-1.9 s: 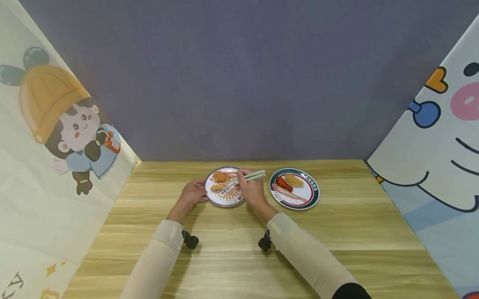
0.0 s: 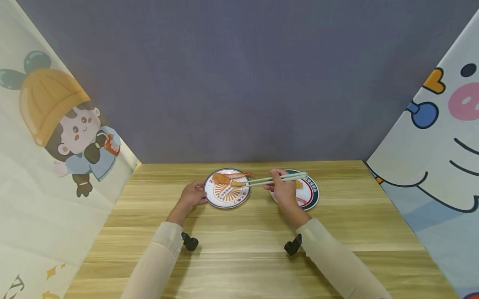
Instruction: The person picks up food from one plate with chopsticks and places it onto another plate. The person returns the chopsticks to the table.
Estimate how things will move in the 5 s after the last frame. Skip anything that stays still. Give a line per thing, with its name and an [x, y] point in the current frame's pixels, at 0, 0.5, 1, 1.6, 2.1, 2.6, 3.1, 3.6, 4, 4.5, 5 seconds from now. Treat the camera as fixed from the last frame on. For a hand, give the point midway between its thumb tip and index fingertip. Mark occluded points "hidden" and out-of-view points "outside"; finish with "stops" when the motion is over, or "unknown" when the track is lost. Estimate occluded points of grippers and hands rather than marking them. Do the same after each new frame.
pale green chopsticks: [273, 179] [292, 180] [308, 182] [320, 188] [327, 193] [329, 192] [317, 189] [304, 185] [292, 182] [278, 179] [267, 177]
small golden chicken nugget: [238, 184] [254, 183] [269, 185] [279, 190] [283, 194] [286, 199] stops
right hand: [273, 172] [292, 171] [308, 174] [320, 179] [326, 184] [326, 183] [315, 182] [304, 178] [292, 175] [277, 173] [267, 169]

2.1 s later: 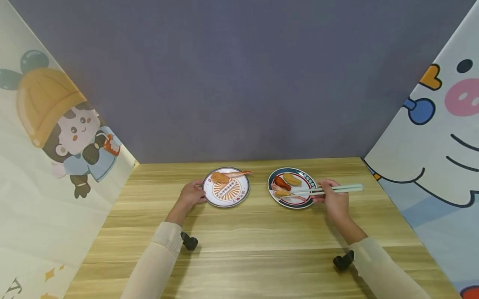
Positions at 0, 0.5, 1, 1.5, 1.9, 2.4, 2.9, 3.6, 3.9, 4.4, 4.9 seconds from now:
pale green chopsticks: [326, 190] [327, 189] [315, 187] [303, 183] [290, 180] [276, 178] [265, 175] [257, 175] [254, 176] [249, 177] [247, 176]
right hand: [324, 182] [324, 181] [313, 179] [303, 176] [291, 173] [276, 171] [266, 168] [255, 168] [252, 168] [247, 169] [244, 169]

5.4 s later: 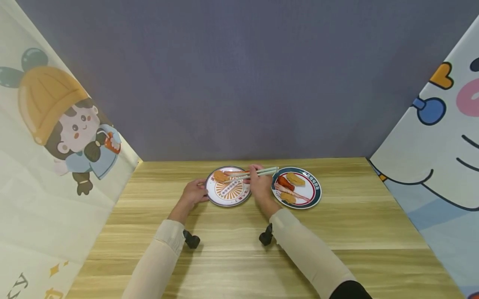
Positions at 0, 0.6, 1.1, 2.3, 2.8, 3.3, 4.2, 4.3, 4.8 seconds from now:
pale green chopsticks: [253, 174] [256, 175] [262, 174] [290, 176] [303, 178] [317, 181] [344, 191] [347, 192] [352, 194]
golden fried chicken drumstick: [221, 177] [223, 178] [226, 176] [249, 174] [258, 173] [273, 177] [297, 184] [299, 185] [301, 188]
right hand: [251, 167] [255, 168] [261, 167] [292, 167] [305, 169] [321, 174] [348, 182] [349, 183] [355, 185]

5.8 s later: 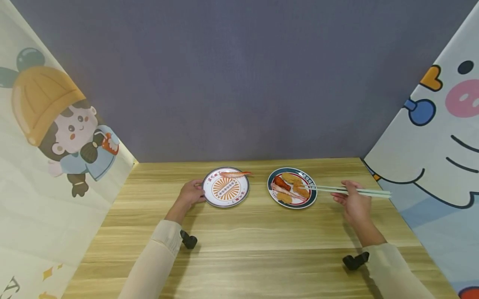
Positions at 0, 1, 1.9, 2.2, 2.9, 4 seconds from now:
pale green chopsticks: [348, 191] [310, 182] [281, 175] [275, 175] [267, 172] [258, 171]
right hand: [348, 182] [313, 175] [281, 168] [276, 167] [269, 164] [259, 164]

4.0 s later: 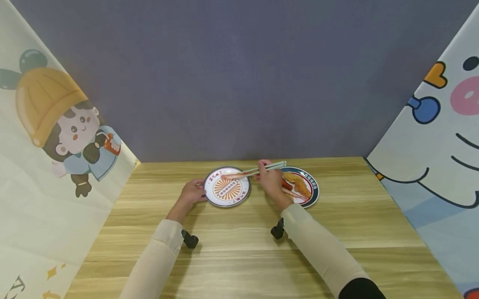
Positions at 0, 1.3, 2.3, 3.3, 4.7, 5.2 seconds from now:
pale green chopsticks: [259, 170] [263, 170] [292, 167] [326, 174] [345, 185] [346, 183]
orange-pink crab leg: [236, 176] [235, 174] [255, 167] [287, 168] [306, 178] [304, 176]
right hand: [260, 163] [262, 161] [293, 158] [328, 165] [348, 177] [350, 175]

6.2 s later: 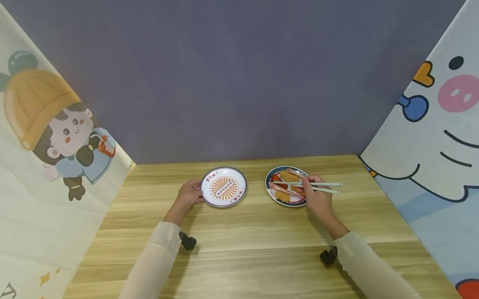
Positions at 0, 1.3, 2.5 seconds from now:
pale green chopsticks: [308, 186] [270, 218] [261, 236]
right hand: [306, 180] [263, 219] [264, 237]

